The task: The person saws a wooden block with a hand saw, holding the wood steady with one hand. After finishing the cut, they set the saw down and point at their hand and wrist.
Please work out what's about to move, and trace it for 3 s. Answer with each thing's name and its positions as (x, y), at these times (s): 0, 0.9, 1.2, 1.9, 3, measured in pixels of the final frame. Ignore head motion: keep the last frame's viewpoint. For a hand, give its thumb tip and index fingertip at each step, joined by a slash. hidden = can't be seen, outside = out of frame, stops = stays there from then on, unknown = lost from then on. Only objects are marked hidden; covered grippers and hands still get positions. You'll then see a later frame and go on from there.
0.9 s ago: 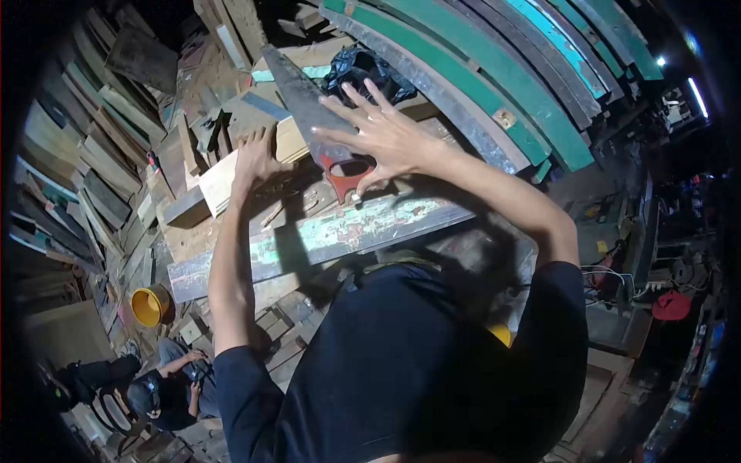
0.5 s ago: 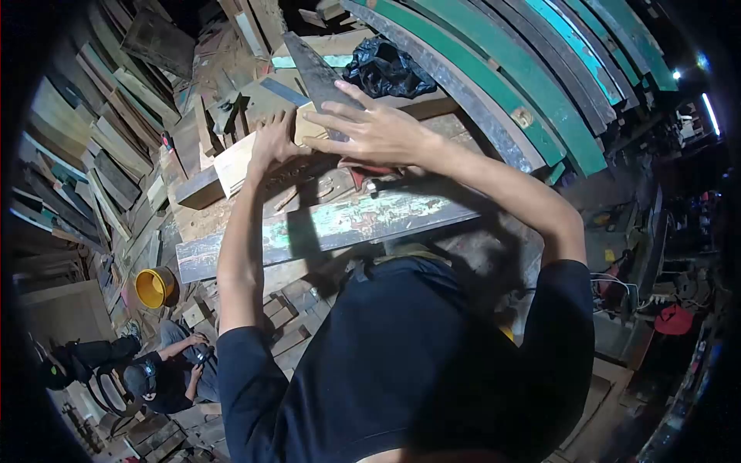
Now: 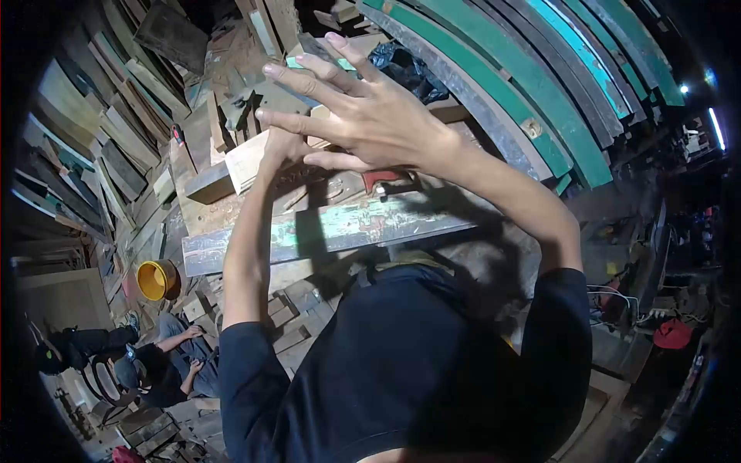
left hand: (321, 150)/(308, 105) (322, 153)/(306, 109) (321, 150)/(307, 108) (289, 146)/(268, 126) (349, 227)/(315, 189)
right hand: (308, 160)/(261, 123) (287, 132)/(271, 83) (273, 186)/(233, 135) (280, 128)/(246, 95) (256, 176)/(214, 183)

